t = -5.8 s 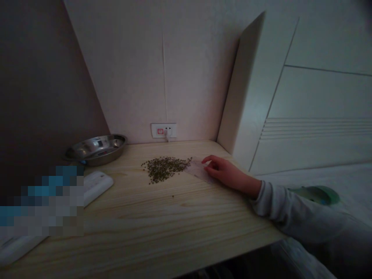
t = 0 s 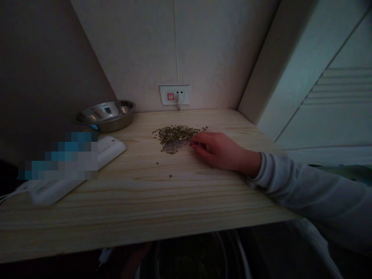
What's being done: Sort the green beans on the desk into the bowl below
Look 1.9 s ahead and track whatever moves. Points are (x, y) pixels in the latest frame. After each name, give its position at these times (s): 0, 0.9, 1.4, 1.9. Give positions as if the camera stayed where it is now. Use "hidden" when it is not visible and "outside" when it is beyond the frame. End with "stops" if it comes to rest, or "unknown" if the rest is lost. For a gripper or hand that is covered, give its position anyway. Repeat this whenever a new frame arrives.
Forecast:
clear plastic set square: (177, 145) (176, 147) (177, 150) (176, 154)

